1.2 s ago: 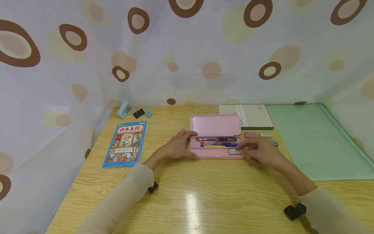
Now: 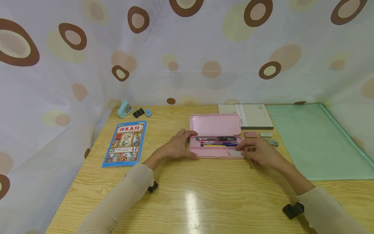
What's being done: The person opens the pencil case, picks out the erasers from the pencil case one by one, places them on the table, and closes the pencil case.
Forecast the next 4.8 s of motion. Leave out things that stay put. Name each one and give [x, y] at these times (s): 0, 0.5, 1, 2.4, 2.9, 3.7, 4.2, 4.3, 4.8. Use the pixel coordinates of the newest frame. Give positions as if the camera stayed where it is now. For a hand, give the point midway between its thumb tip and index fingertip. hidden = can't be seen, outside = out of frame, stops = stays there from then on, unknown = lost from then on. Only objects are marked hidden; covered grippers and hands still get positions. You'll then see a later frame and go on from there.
white eraser: [236, 153] [236, 153] [236, 154] [274, 150] [273, 150] stops
left hand: [202, 145] [202, 145] [202, 145] [202, 144] [202, 144] [201, 144] [194, 148] [195, 148] [197, 146]
right hand: [242, 150] [239, 151] [239, 151] [278, 145] [276, 145] [282, 139] [261, 135] [254, 131] [243, 116]

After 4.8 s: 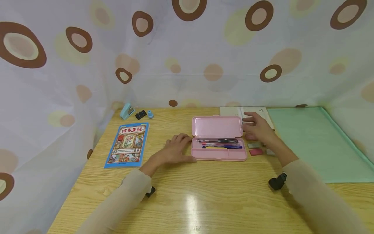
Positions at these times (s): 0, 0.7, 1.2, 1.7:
pink pencil case: [218, 140] [219, 140] [220, 148] [218, 148]
right hand: [245, 119] [244, 118] [233, 136] [223, 148]

